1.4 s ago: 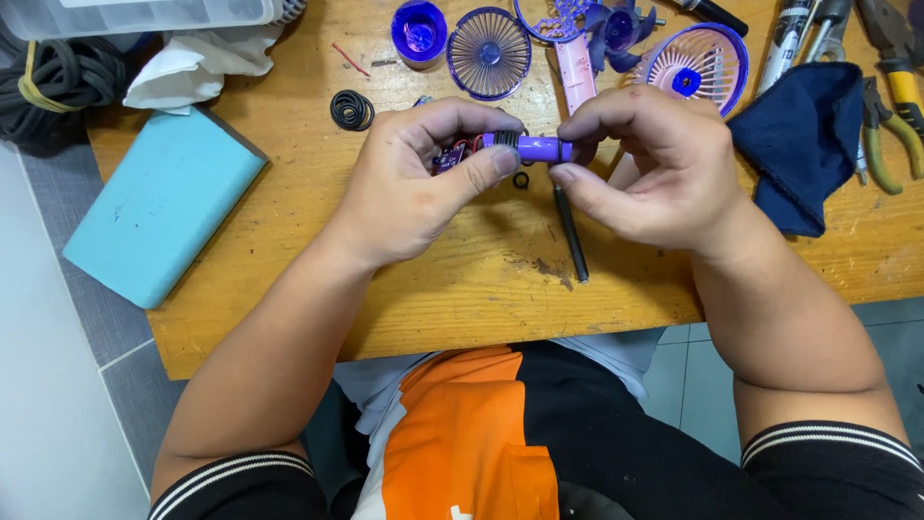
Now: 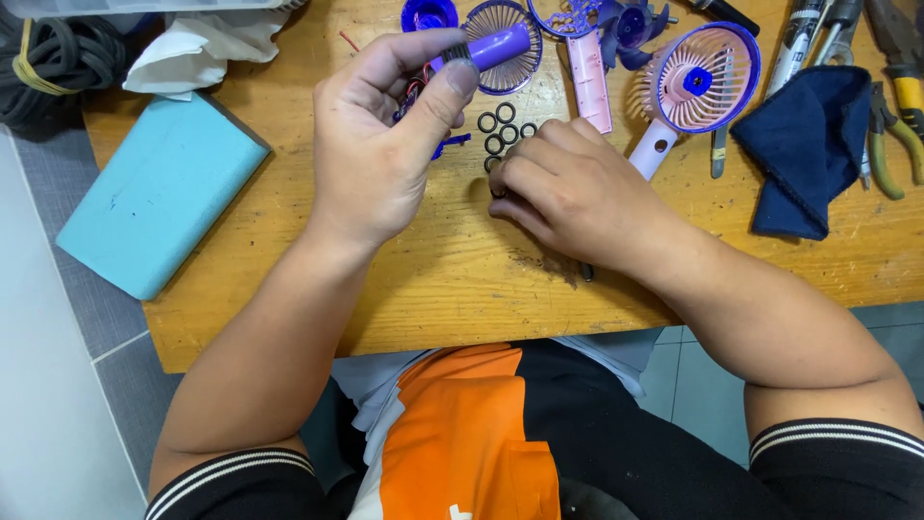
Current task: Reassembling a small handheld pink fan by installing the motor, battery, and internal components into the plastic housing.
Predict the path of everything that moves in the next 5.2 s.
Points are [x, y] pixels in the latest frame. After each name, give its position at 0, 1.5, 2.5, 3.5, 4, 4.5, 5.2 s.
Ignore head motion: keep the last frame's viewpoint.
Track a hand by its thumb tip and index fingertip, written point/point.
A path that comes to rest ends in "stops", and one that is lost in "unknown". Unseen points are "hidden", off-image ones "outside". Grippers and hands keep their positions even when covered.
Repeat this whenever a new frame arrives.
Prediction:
purple battery with wired circuit board: [481, 53] [490, 68] [497, 71] [499, 75] [498, 77] [505, 78] [514, 82]
small black rubber O-ring: hidden [537, 146] [555, 108] stops
left hand: [465, 70]/[465, 38] [476, 83]/[472, 50] [482, 90]/[479, 56] [483, 91]/[484, 58] [485, 92]/[485, 58] [489, 95]/[484, 65] [488, 100]/[497, 62]
right hand: [487, 201]/[501, 183] [557, 165]/[542, 152] [564, 136]/[543, 136] [546, 137]/[528, 121] [555, 134]/[535, 117] outside [611, 405]/[529, 409]

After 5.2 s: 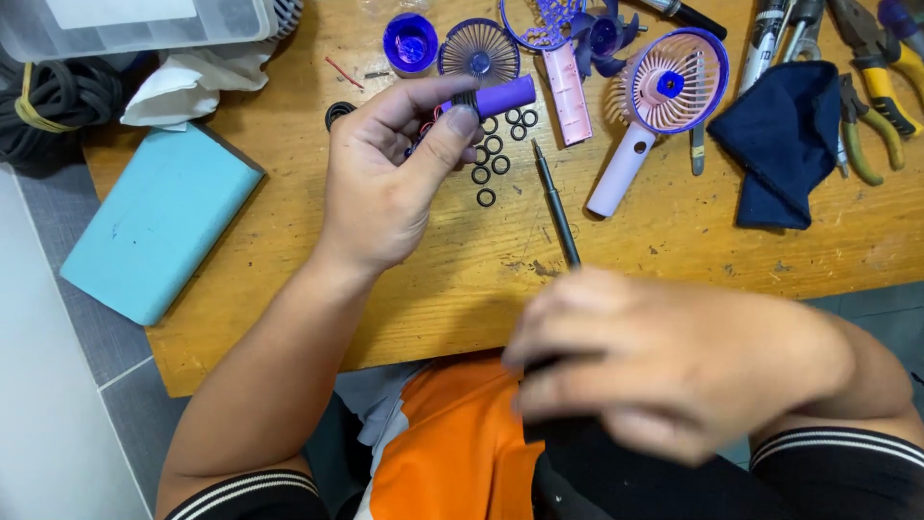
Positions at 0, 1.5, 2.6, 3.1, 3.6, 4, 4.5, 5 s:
purple battery with wired circuit board: [489, 101] [548, 189] [546, 186] [535, 172] [525, 160] [519, 149] [469, 81] [483, 95]
black rubber O-ring: hidden [540, 184] [536, 184] [546, 175] [558, 166] [561, 151] [514, 184] [508, 196]
left hand: [465, 120]/[473, 84] [526, 181]/[538, 176] [525, 177]/[533, 151] [516, 168]/[522, 145] [504, 154]/[512, 130] [491, 147]/[502, 124] [442, 93]/[450, 70] [457, 107]/[463, 85]
right hand: [595, 402]/[518, 412] [522, 190]/[555, 180] [527, 196]/[535, 182] [528, 181]/[527, 158] [533, 174]/[533, 154] [550, 153]/[553, 135] [508, 196]/[507, 170] [504, 215]/[500, 177]

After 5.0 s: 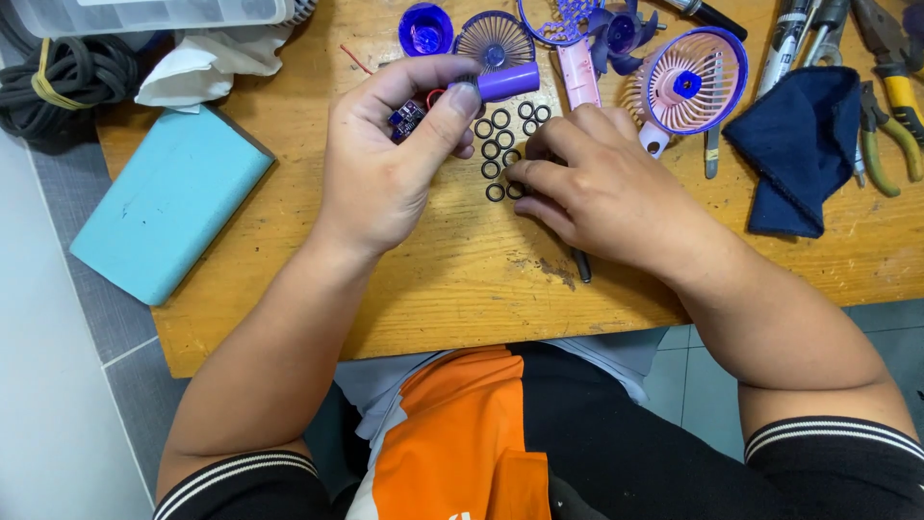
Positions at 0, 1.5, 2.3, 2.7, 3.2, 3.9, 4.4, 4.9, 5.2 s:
purple battery with wired circuit board: [497, 84] [552, 162] [563, 187] [559, 178] [553, 175] [544, 156] [538, 151] stops
black rubber O-ring: hidden hidden [546, 182] [558, 178] [567, 173] [579, 166] [588, 162] [591, 155] [589, 152]
left hand: [470, 94]/[477, 73] [532, 172]/[537, 146] [536, 193]/[537, 164] [537, 188]/[539, 164] [529, 181]/[529, 154] [513, 162]/[514, 133] [511, 156]/[510, 127] stops
right hand: [512, 209]/[510, 170] [539, 177]/[535, 143] [543, 198]/[552, 172] [557, 189]/[560, 168] [540, 189]/[544, 161] [553, 166]/[551, 145] [551, 160]/[547, 138] [560, 156]/[562, 128] [563, 156]/[567, 125]

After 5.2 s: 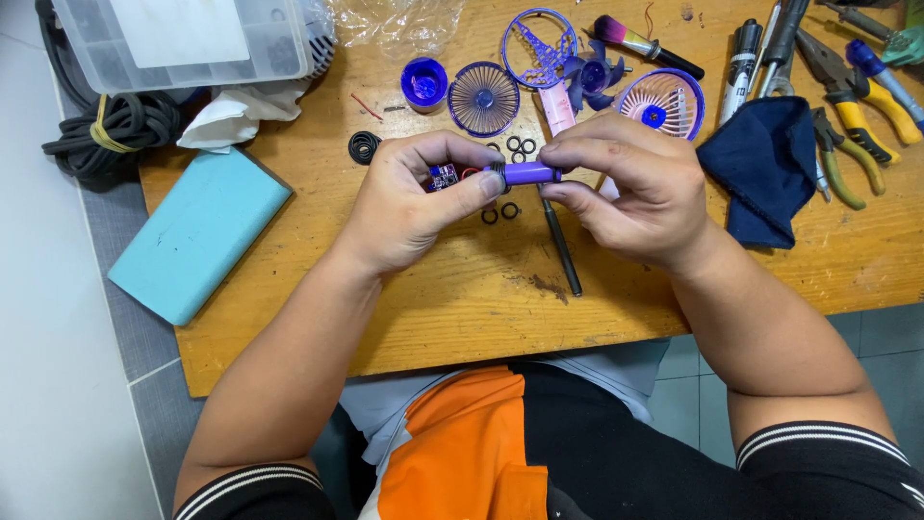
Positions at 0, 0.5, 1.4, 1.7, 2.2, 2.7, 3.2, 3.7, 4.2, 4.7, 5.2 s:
purple battery with wired circuit board: [521, 173] [520, 173] [520, 166] [515, 176] [483, 120] [503, 141] [543, 199] [537, 196] [546, 209] [535, 196] [526, 185]
black rubber O-ring: [556, 172] [556, 171] [558, 159] [553, 175] [486, 235] stops
black rubber O-ring: hidden hidden hidden hidden hidden hidden hidden hidden [534, 207] [546, 198] [558, 189]
left hand: [499, 180]/[499, 159] [495, 180]/[497, 159] [497, 177]/[498, 159] [489, 182]/[488, 167] [458, 138]/[455, 119] [481, 155]/[477, 131] [521, 214]/[523, 183] [521, 208]/[519, 180] [523, 219]/[526, 192] [515, 204]/[515, 181] [504, 195]/[502, 173]
right hand: [542, 179]/[543, 153] [543, 178]/[545, 150] [564, 156]/[545, 141] [557, 157]/[549, 155] [491, 249]/[487, 239] [531, 175]/[545, 115] [520, 206]/[520, 177] [525, 212]/[521, 178] [525, 217]/[541, 193] [521, 205]/[525, 183] [523, 206]/[524, 172]

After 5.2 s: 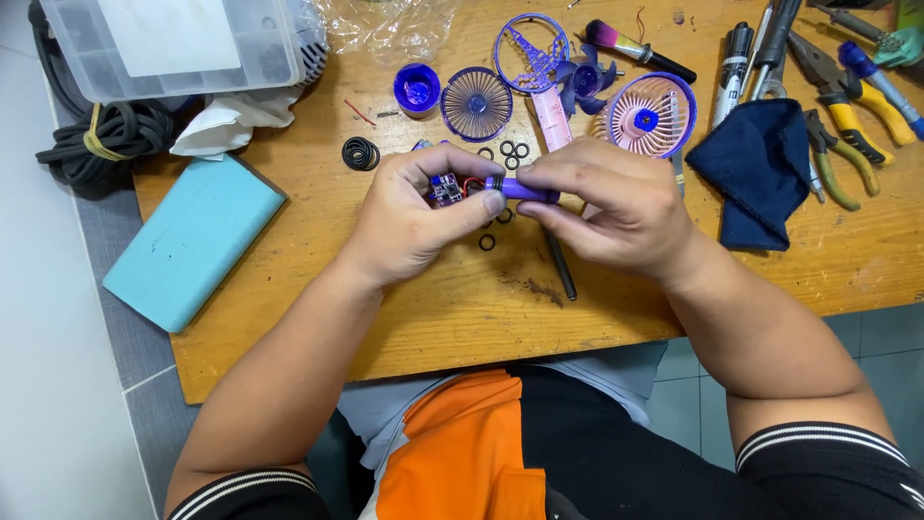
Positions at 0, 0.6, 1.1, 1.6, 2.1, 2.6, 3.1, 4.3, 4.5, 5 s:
purple battery with wired circuit board: [521, 189] [503, 166] [481, 130] [494, 140] [542, 206] [535, 198] [527, 193] [501, 223] [505, 210] [513, 216]
black rubber O-ring: [552, 194] [560, 156] [508, 236] stops
left hand: [500, 199]/[497, 177] [480, 181]/[478, 159] [458, 150]/[453, 128] [472, 159]/[466, 132] [517, 214]/[521, 190] [511, 203]/[515, 183] [502, 210]/[503, 184] [513, 232]/[511, 220] [510, 226]/[507, 206] [507, 224]/[506, 217]
right hand: [518, 210]/[519, 177] [566, 152]/[567, 147] [511, 248]/[500, 231] [552, 162]/[540, 153] [518, 213]/[514, 178] [518, 206]/[514, 179] [534, 204]/[536, 176] [514, 222]/[504, 210] [516, 222]/[515, 198] [517, 233]/[513, 203]

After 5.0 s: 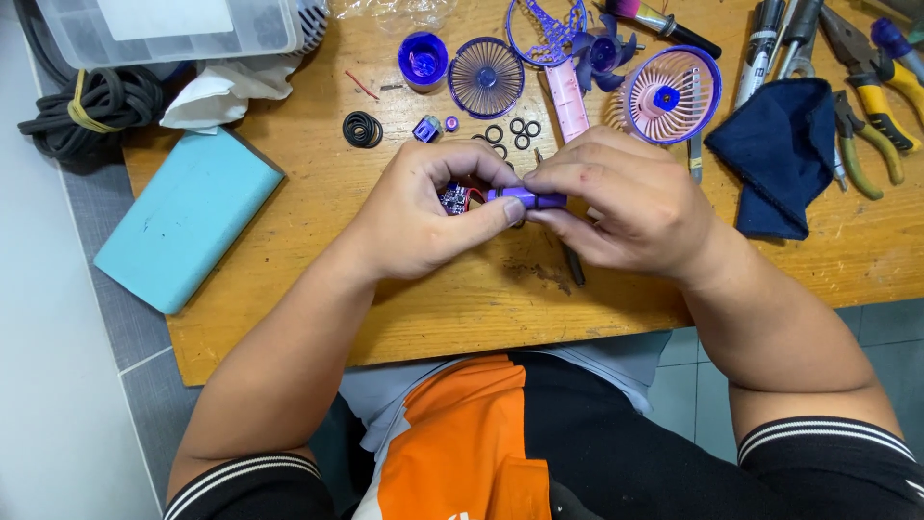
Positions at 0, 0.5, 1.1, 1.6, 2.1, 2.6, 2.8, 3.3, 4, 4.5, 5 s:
purple battery with wired circuit board: [525, 198] [515, 185] [515, 175] [502, 149] [498, 152] [503, 158] [502, 156] [520, 159] [525, 174] [523, 176] [543, 190]
black rubber O-ring: [537, 199] [549, 184] [553, 171] [542, 165] [524, 209] [518, 241] stops
black rubber O-ring: hidden hidden hidden hidden hidden hidden hidden [498, 160] [505, 177] [512, 177] [533, 189]
left hand: [518, 206]/[518, 198] [505, 193]/[502, 186] [504, 182]/[503, 178] [496, 166]/[484, 150] [492, 170]/[474, 151] [492, 176]/[476, 153] [492, 176]/[474, 152] [507, 179]/[512, 142] [509, 194]/[510, 168] [516, 204]/[514, 151] [523, 200]/[520, 180]
right hand: [530, 216]/[527, 184] [542, 203]/[542, 166] [545, 183]/[542, 151] [544, 169]/[535, 148] [532, 212]/[526, 199] [531, 247]/[521, 235] [528, 245]/[517, 231] [536, 177]/[538, 123] [537, 176]/[533, 154] [542, 178]/[536, 156] [531, 203]/[531, 173]

